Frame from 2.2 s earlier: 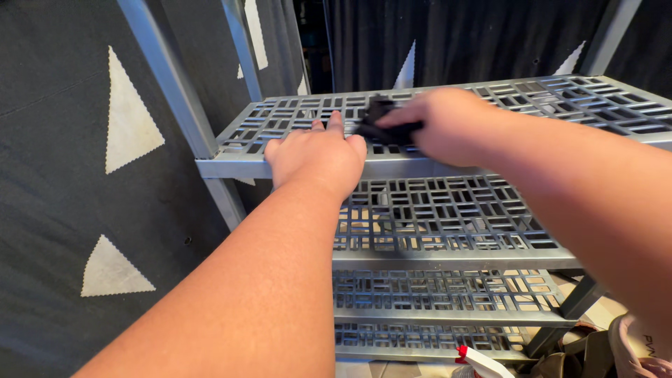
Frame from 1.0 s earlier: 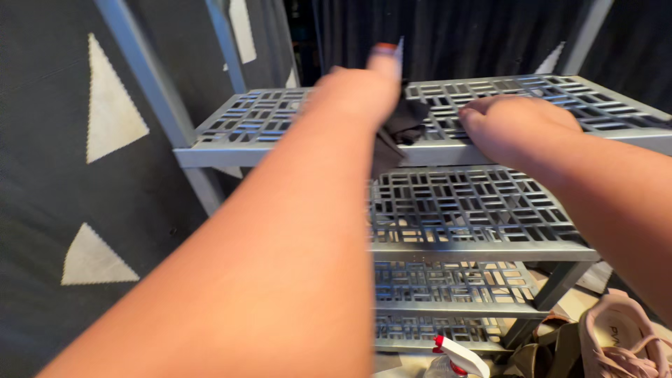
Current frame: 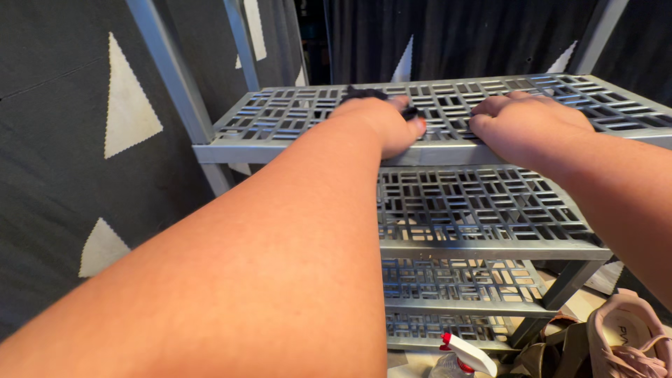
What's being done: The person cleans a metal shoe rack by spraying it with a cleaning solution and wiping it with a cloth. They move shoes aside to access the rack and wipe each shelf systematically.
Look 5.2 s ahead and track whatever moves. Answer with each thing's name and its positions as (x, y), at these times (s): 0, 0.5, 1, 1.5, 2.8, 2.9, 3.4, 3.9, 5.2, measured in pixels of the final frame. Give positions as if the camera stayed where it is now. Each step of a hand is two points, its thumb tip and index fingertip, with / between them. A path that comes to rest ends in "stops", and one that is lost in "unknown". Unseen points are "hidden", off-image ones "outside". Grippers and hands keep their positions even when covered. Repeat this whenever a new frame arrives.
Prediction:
black cloth: (370, 98) (253, 84) (430, 109) (288, 92) (303, 81) (333, 88) (374, 83) (242, 78) (189, 104)
left hand: (418, 121)/(397, 99) (271, 111)/(244, 70) (425, 130)/(438, 117) (283, 107)/(285, 79) (305, 104)/(309, 77) (336, 98)/(339, 85) (369, 102)/(378, 92) (252, 109)/(246, 109) (166, 92)/(140, 86)
right hand: (479, 123)/(478, 117) (478, 125)/(476, 119) (476, 126)/(476, 119) (477, 128)/(477, 121) (477, 136)/(484, 126) (477, 136)/(482, 128) (477, 138)/(482, 128) (478, 133)/(481, 124) (485, 130)/(486, 125)

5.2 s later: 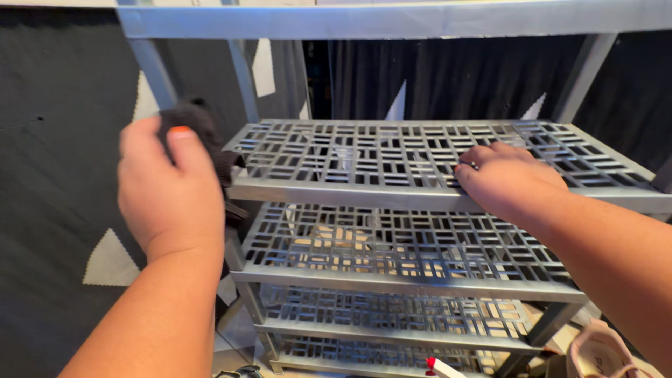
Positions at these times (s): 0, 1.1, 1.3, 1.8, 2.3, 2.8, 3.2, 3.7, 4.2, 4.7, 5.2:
black cloth: (205, 142) (193, 129) (200, 160) (183, 110) (179, 131) (199, 142) (352, 112) (447, 171) (634, 147) outside outside
left hand: (187, 133)/(165, 126) (212, 131)/(177, 122) (221, 157)/(190, 149) (205, 96)/(165, 87) (191, 84)/(170, 79) (218, 147)/(164, 126) (359, 104)/(307, 102) (461, 123)/(451, 145) (456, 149)/(420, 141) (451, 175)/(420, 152) (449, 177)/(421, 155)
right hand: (461, 168)/(464, 162) (465, 170)/(467, 160) (464, 170)/(465, 161) (464, 171)/(468, 162) (463, 170)/(466, 162) (463, 170)/(465, 163) (463, 171)/(466, 163) (476, 119)/(459, 152) outside outside outside

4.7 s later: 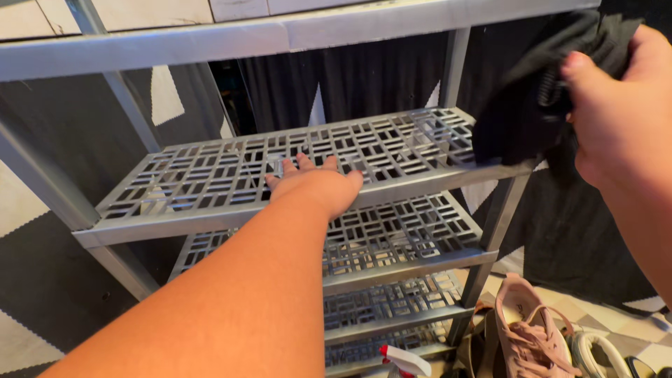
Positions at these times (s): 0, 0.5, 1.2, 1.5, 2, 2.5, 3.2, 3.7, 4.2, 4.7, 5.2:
black cloth: (536, 94) (536, 90) (547, 70) (521, 136) (556, 74) (551, 175) (489, 219) (488, 204) (477, 229) (500, 143) (438, 148)
left hand: (355, 174)/(329, 156) (354, 176)/(331, 158) (353, 178)/(332, 160) (352, 179)/(331, 161) (355, 181)/(333, 163) (354, 179)/(332, 162) (356, 175)/(334, 159) (356, 171)/(333, 155) (352, 169)/(330, 155) (353, 169)/(330, 155) (336, 168)/(329, 151)
right hand: (571, 57)/(596, 38) (529, 92)/(567, 84) (539, 41)/(565, 24) (515, 133)/(521, 120) (540, 52)/(547, 44) (554, 168)/(553, 162) (490, 214)/(498, 201) (491, 193)/(504, 179) (483, 230)/(498, 210) (457, 154)/(480, 118) (398, 157)/(395, 151)

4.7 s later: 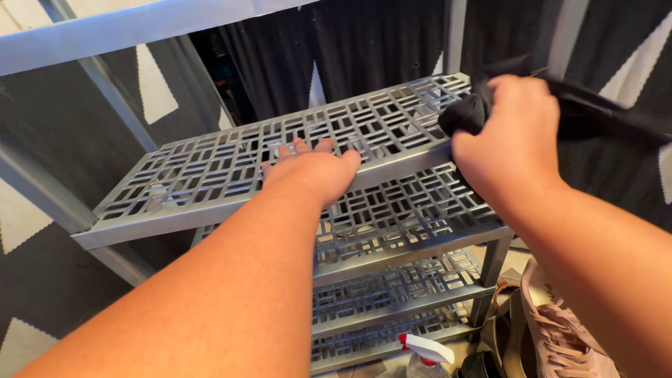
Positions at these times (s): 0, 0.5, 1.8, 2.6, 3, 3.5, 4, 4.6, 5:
black cloth: (514, 110) (443, 122) (425, 90) (400, 96) (350, 130) (366, 112) (244, 129) (326, 113) (240, 149)
left hand: (351, 153)/(327, 139) (333, 154)/(325, 136) (338, 159)/(328, 142) (338, 158)/(327, 142) (351, 136)/(313, 104) (343, 131)/(341, 81) (220, 153)/(229, 136) (333, 152)/(335, 134) (223, 148)/(219, 133)
right hand: (466, 127)/(490, 82) (399, 136)/(396, 129) (400, 80)/(434, 67) (405, 86)/(419, 70) (331, 105)/(330, 113) (400, 114)/(406, 78) (407, 118)/(406, 94) (407, 114)/(407, 88) (402, 104)/(407, 95)

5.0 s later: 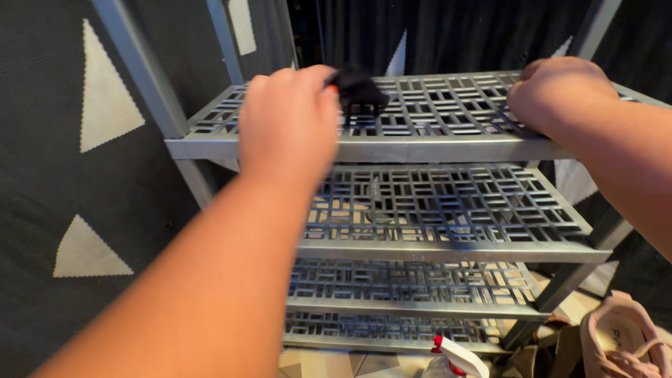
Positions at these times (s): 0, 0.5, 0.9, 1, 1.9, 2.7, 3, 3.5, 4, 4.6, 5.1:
black cloth: (355, 92) (381, 217) (387, 221) (391, 216) (419, 224) (421, 226) (472, 217) (408, 215) (541, 211) (421, 208) (518, 262)
left hand: (333, 87)/(332, 69) (365, 215)/(349, 193) (374, 228)/(364, 213) (379, 229)/(366, 215) (357, 219)/(346, 197) (362, 225)/(351, 201) (361, 223)/(350, 201) (361, 222)/(352, 198) stops
right hand: (526, 91)/(530, 83) (528, 80)/(536, 75) (498, 177)/(495, 171) (463, 204)/(458, 192) (409, 220)/(411, 193) (410, 224)/(404, 199) (483, 212)/(470, 189) (400, 206)/(389, 183) (537, 184)/(548, 182) (443, 231)/(433, 218) (526, 288)/(520, 274)

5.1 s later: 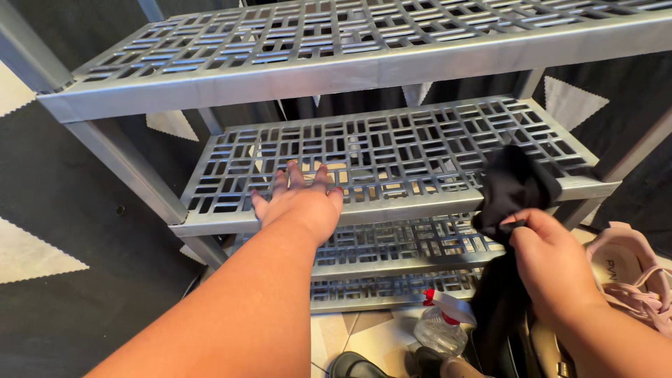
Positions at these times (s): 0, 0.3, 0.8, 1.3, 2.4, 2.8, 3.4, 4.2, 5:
black cloth: (509, 215) (487, 232) (493, 225) (463, 271) (372, 170) (370, 138) (252, 166) (252, 157) (401, 168)
left hand: (333, 192)/(320, 168) (332, 193)/(319, 169) (333, 188)/(320, 165) (329, 186)/(316, 164) (318, 164)/(300, 151) (412, 169)/(403, 136) (281, 172)/(256, 154) (275, 169)/(252, 156) (307, 176)/(287, 157)
right hand: (519, 242)/(512, 228) (536, 235)/(524, 224) (500, 198)/(483, 192) (470, 234)/(446, 240) (458, 133)/(459, 118) (453, 144)/(469, 112) (444, 145)/(466, 112) (443, 144)/(459, 112) (441, 127)/(481, 86)

